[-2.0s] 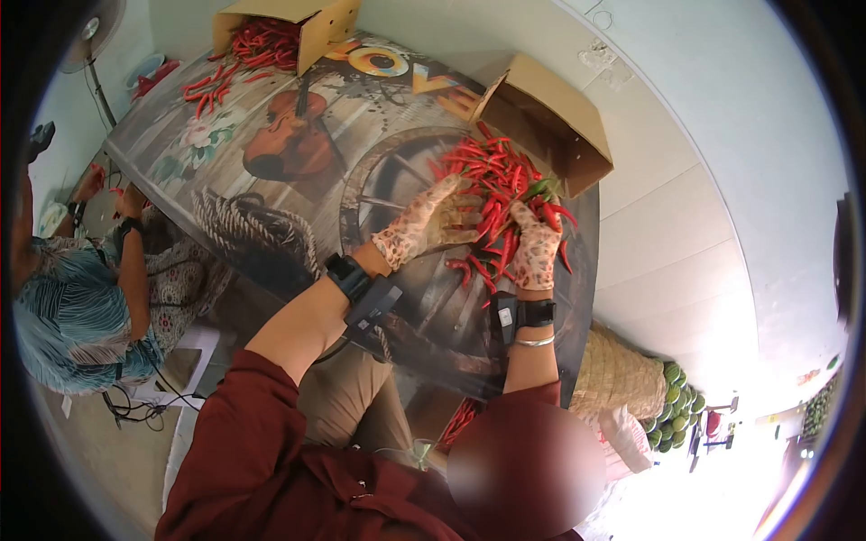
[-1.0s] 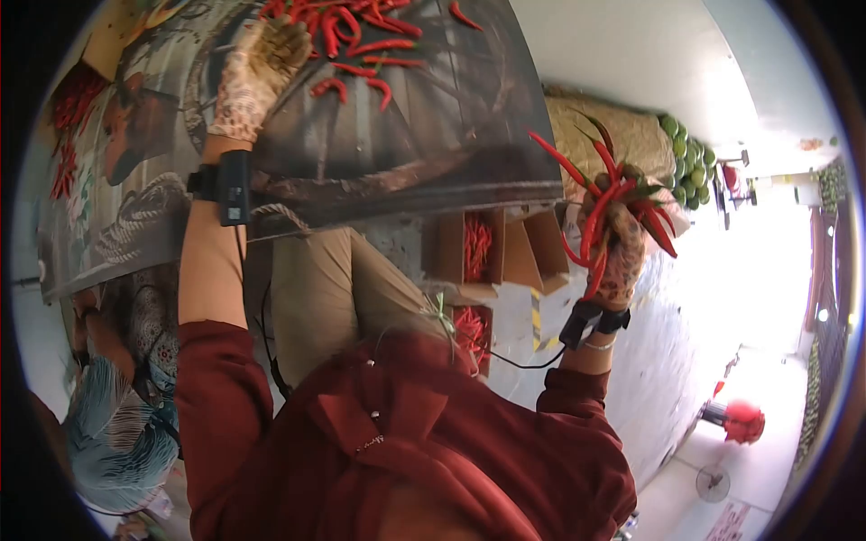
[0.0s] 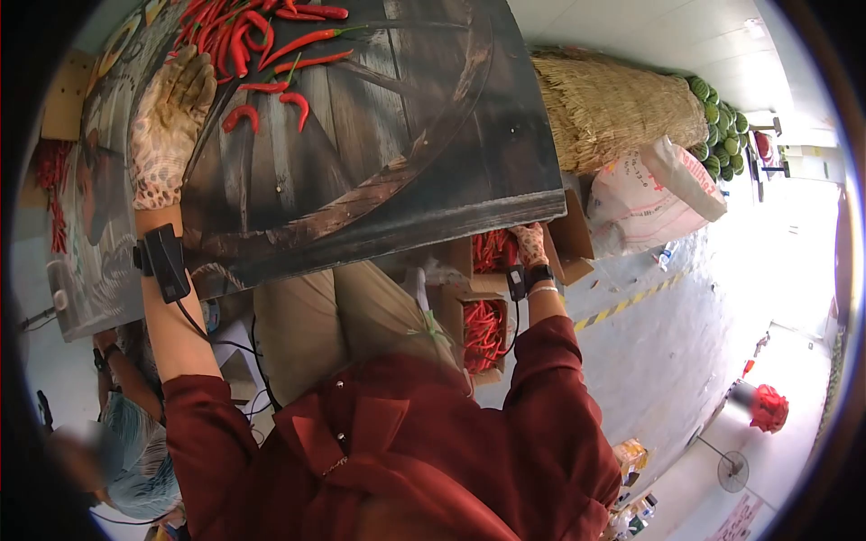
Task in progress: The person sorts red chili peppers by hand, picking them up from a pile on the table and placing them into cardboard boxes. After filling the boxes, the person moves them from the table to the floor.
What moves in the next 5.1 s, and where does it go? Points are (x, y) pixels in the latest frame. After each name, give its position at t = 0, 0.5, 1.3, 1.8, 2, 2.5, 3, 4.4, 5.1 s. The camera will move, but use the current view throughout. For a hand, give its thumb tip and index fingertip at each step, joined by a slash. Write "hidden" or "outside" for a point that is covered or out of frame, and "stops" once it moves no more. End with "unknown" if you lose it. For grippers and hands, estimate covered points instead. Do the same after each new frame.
bunch of red chili peppers: hidden hidden hidden hidden hidden hidden hidden (249, 120) (250, 143)
single red chili pepper: outside outside outside outside outside (274, 56) stops
left hand: (153, 80)/(187, 54) (156, 81)/(190, 52) (159, 77)/(190, 54) (155, 83)/(182, 57) (156, 83)/(179, 59) (162, 77)/(186, 56) (158, 80)/(188, 53) (219, 157)/(232, 123) (237, 160)/(253, 117)
right hand: (507, 222)/(514, 210) (508, 216)/(508, 210) (560, 202)/(554, 195) outside outside (259, 18)/(260, 25) outside outside outside

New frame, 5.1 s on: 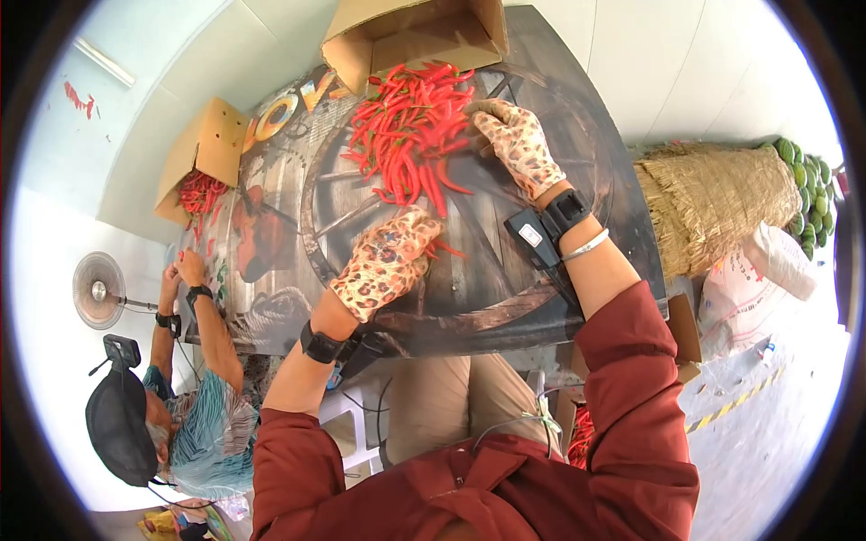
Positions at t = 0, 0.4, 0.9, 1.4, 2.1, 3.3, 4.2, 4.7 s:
bunch of red chili peppers: (430, 246) (364, 197) (387, 168) (414, 162) (389, 156) (365, 158) (428, 133) (460, 130)
left hand: (418, 257)/(434, 227) (375, 209)/(375, 195) (413, 164)/(378, 135) (459, 178)/(433, 121) (405, 180)/(377, 148) (380, 173)/(379, 160) (448, 158)/(424, 124) (461, 172)/(437, 135)
right hand: (478, 118)/(467, 116) (478, 117)/(466, 117) (476, 120)/(465, 118) (474, 121)/(464, 119) (477, 122)/(465, 121) (473, 120)/(463, 117) (412, 175)/(412, 133) (436, 143)/(431, 127)

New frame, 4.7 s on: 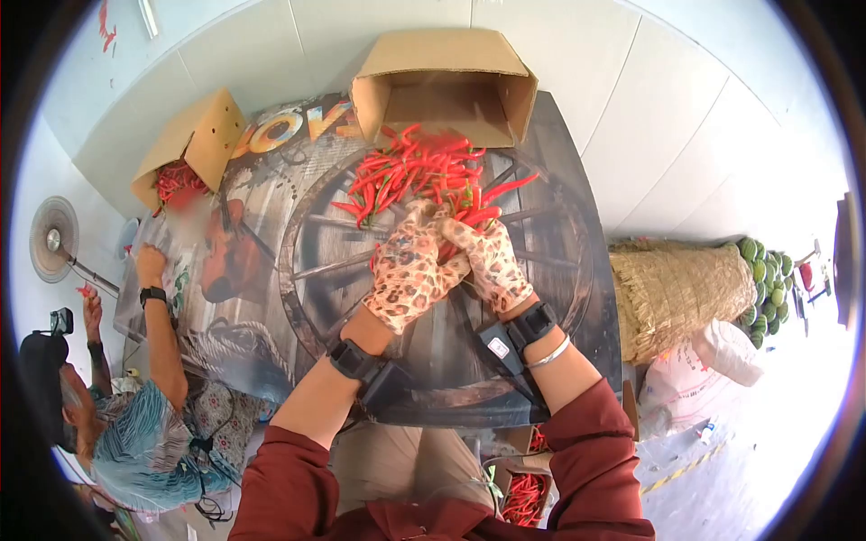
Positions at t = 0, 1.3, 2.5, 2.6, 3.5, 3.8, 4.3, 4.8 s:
bunch of red chili peppers: (470, 216) (620, 427) hidden hidden hidden hidden hidden hidden
left hand: (459, 256)/(445, 214) (372, 208)/(376, 183) (358, 210)/(366, 189) (356, 208)/(367, 185) (395, 225)/(401, 225) (397, 225)/(401, 211) (438, 254)/(432, 226) (358, 203)/(353, 200)
right hand: (446, 225)/(442, 206) (607, 427)/(607, 398) (552, 427)/(557, 428) (554, 426)/(557, 427) (490, 325)/(479, 316) (480, 199)/(463, 213) (495, 197)/(479, 202) (494, 198)/(478, 201)

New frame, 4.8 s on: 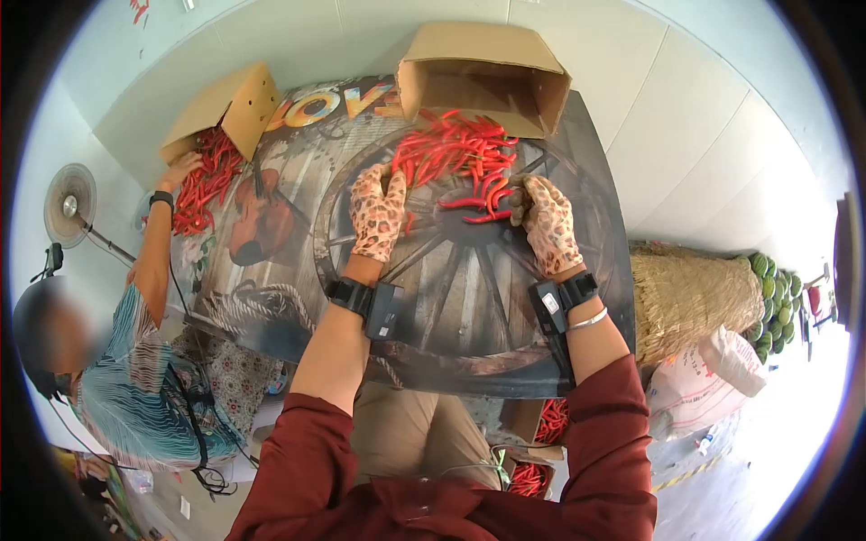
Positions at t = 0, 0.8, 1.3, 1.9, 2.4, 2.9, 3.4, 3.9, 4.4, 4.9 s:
bunch of red chili peppers: (396, 176) (427, 187) (400, 179) (442, 196) (438, 202) (437, 200) (434, 197) (403, 172) (425, 218) (452, 185)
left hand: (401, 175)/(396, 173) (432, 197)/(426, 177) (409, 180)/(400, 170) (423, 207)/(449, 186) (429, 211)/(439, 187) (433, 214)/(436, 190) (436, 217)/(424, 191) (413, 190)/(396, 169) (413, 239)/(411, 217) (449, 200)/(442, 181)

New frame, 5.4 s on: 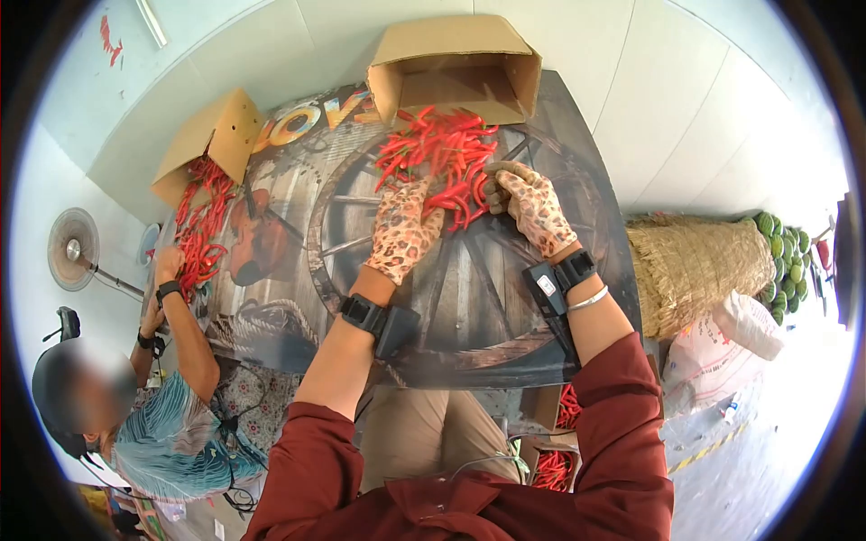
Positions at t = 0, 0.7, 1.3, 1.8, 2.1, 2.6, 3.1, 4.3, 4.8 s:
bunch of red chili peppers: (441, 202) (454, 203) (457, 201) (454, 202) (463, 206) hidden hidden hidden (422, 190)
left hand: (439, 211)/(427, 179) (471, 228)/(440, 176) (463, 221)/(443, 182) (457, 217)/(445, 178) (460, 225)/(459, 185) (457, 234)/(469, 176) (462, 233)/(465, 191) (456, 228)/(452, 194) (425, 203)/(414, 173)
right hand: (501, 173)/(488, 171) (493, 183)/(482, 176) (501, 173)/(494, 163) (496, 178)/(491, 158) (483, 188)/(468, 170) (489, 181)/(474, 170) (497, 170)/(479, 163) (492, 167)/(475, 165) (501, 166)/(483, 159)

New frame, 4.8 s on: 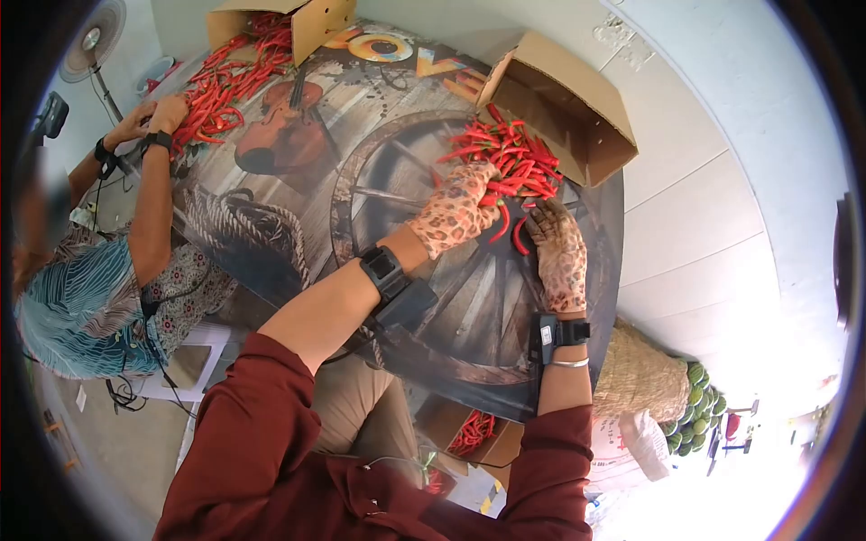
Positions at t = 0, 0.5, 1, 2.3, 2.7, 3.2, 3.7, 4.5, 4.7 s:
bunch of red chili peppers: (492, 193) (447, 128) (434, 134) (521, 214) (539, 239) (568, 238) stops
left hand: (488, 206)/(495, 174) (455, 128)/(452, 111) (435, 113)/(440, 107) (521, 223)/(526, 177) (524, 256)/(541, 194) (518, 270)/(523, 243) (505, 279)/(508, 263) (496, 204)/(493, 186) (528, 166)/(525, 150)
right hand: (567, 217)/(551, 200) (539, 222)/(540, 210) (522, 234)/(524, 211) (507, 231)/(523, 194) (539, 218)/(525, 201) (584, 220)/(574, 213) stops

